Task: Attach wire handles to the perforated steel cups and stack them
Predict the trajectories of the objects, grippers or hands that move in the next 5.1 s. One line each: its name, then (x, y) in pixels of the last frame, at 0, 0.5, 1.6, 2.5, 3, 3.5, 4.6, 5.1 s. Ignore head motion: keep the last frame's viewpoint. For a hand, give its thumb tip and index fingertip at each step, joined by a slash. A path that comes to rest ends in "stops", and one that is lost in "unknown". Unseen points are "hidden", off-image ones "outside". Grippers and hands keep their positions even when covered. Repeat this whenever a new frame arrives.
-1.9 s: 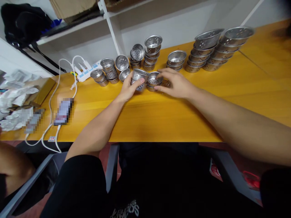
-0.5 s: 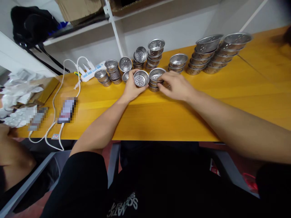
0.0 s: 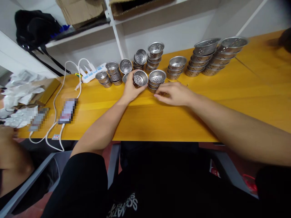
perforated steel cup: (140, 79) (140, 77) (151, 88) (151, 87) (144, 78) (144, 71) (149, 74) (151, 69)
stack of perforated steel cups: (156, 82) (156, 82) (156, 82) (156, 82) (156, 82) (156, 82) (149, 84) (149, 83)
left hand: (148, 87)/(139, 71) (146, 84)/(136, 68) (157, 98)/(154, 78) (153, 96)/(154, 79) (152, 86)/(144, 68) (146, 78)/(142, 61) (147, 83)/(145, 69) (134, 74)/(128, 69)
right hand: (154, 96)/(156, 98) (154, 100)/(152, 98) (153, 98)/(149, 96) (151, 96)/(153, 89) (167, 90)/(169, 85) (158, 89)/(159, 68) (154, 94)/(151, 70) (155, 94)/(150, 82)

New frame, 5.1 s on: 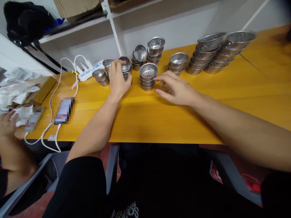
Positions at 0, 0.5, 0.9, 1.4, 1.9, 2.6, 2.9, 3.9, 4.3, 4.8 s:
perforated steel cup: (126, 74) (127, 70) (143, 69) (153, 82) (155, 83) (149, 78) (153, 84) (182, 50) (181, 53) (181, 54)
left hand: (132, 72)/(126, 67) (134, 71)/(128, 71) (146, 81)/(139, 68) (156, 94)/(156, 72) (156, 92)/(159, 75) (153, 92)/(149, 70) (155, 95)/(153, 75) (141, 77)/(137, 67) (143, 77)/(136, 67) (132, 85)/(127, 76)
right hand: (154, 93)/(149, 81) (154, 97)/(148, 92) (155, 92)/(151, 88) (153, 95)/(151, 94) (160, 87)/(162, 87) (166, 93)/(168, 90) (165, 92)/(165, 85) (179, 62)/(176, 63) (178, 64)/(176, 66) (179, 63)/(176, 56)

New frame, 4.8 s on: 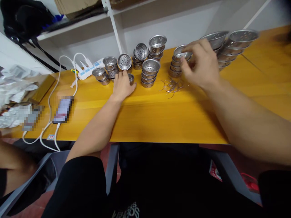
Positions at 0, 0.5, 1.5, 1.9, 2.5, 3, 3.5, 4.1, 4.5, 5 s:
perforated steel cup: (130, 79) (130, 79) (151, 80) (154, 80) (149, 76) (157, 76) (182, 46) (185, 47) stops
left hand: (132, 84)/(128, 75) (135, 85)/(126, 70) (155, 88)/(156, 69) (154, 89)/(158, 69) (153, 88)/(149, 64) (157, 87)/(154, 64) (152, 84)/(146, 58) (147, 85)/(140, 63) (147, 85)/(139, 65) (147, 85)/(140, 67)
right hand: (180, 62)/(177, 55) (171, 71)/(168, 68) (152, 90)/(150, 83) (152, 92)/(152, 82) (164, 84)/(163, 78) (165, 83)/(163, 75) (175, 65)/(170, 65) (182, 60)/(179, 58) (181, 56)/(173, 49) (156, 50)/(156, 50)

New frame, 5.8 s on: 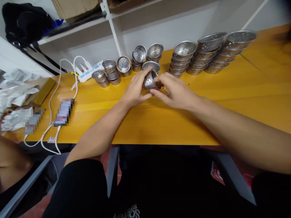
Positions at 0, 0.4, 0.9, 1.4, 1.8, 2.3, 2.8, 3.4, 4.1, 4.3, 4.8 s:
stack of perforated steel cups: (148, 81) (148, 81) (148, 81) (148, 81) (148, 81) (148, 81) (148, 81) (145, 81) (153, 73) (159, 68) (158, 68)
perforated steel cup: (151, 79) (153, 77) (154, 78) (155, 80) (147, 74) (133, 64) (142, 63) (145, 66) (156, 62) (169, 63) (171, 63)
left hand: (155, 94)/(153, 68) (154, 89)/(157, 68) (156, 89)/(157, 69) (155, 93)/(157, 70) (150, 89)/(144, 63) (138, 75)/(128, 57) (142, 75)/(133, 56) (145, 77)/(142, 59) (144, 81)/(140, 73) (144, 83)/(142, 76) (146, 87)/(145, 77)
right hand: (148, 93)/(148, 87) (160, 83)/(158, 85) (159, 84)/(155, 82) (161, 84)/(159, 84) (166, 79)/(166, 80) (158, 97)/(160, 94) (150, 92)/(148, 67) (149, 92)/(144, 67) (148, 99)/(140, 87) (151, 95)/(146, 81) (154, 90)/(150, 84)

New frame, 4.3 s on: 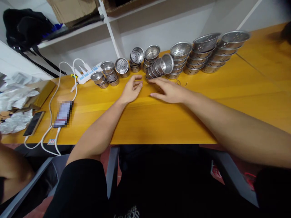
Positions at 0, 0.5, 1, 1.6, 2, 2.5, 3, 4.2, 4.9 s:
stack of perforated steel cups: (156, 69) (155, 69) (155, 70) (155, 69) (154, 70) (150, 74) (145, 77) (150, 79) (148, 79)
perforated steel cup: (166, 64) (168, 64) (166, 63) (166, 62) (167, 61) (160, 67) (153, 72) (150, 66) (148, 64)
left hand: (142, 84)/(141, 78) (145, 88)/(143, 78) (146, 90)/(143, 75) (150, 91)/(146, 72) (150, 89)/(145, 70) (150, 87)/(144, 68) (151, 83)/(147, 65) (151, 79)/(149, 69) (149, 79)/(147, 68)
right hand: (149, 96)/(144, 82) (152, 91)/(148, 85) (158, 84)/(156, 82) (156, 83)/(155, 80) (157, 84)/(156, 80) (154, 85)/(155, 82) (153, 81)/(155, 82) (154, 81)/(154, 72) (152, 86)/(152, 74)

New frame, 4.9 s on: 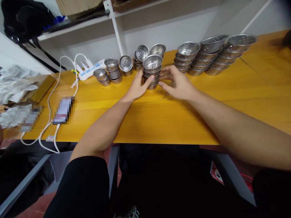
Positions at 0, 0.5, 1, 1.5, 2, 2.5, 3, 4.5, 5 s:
stack of perforated steel cups: (152, 78) (151, 76) (151, 76) (150, 76) (151, 76) (152, 76) (152, 75) (160, 67) (162, 67)
perforated steel cup: (152, 63) (151, 64) (151, 63) (151, 62) (152, 62) (154, 63) (154, 62) (166, 54) (168, 53)
left hand: (153, 78)/(150, 67) (152, 81)/(146, 66) (150, 79)/(147, 66) (152, 82)/(150, 72) (153, 81)/(150, 71) (155, 86)/(148, 70) (154, 86)/(145, 70) (152, 89)/(150, 72) (151, 90)/(151, 75)
right hand: (156, 85)/(156, 72) (153, 89)/(152, 83) (155, 87)/(154, 73) (157, 86)/(152, 75) (157, 85)/(152, 77) (157, 85)/(154, 76) (154, 92)/(150, 90) (153, 91)/(149, 79) (154, 92)/(151, 79)

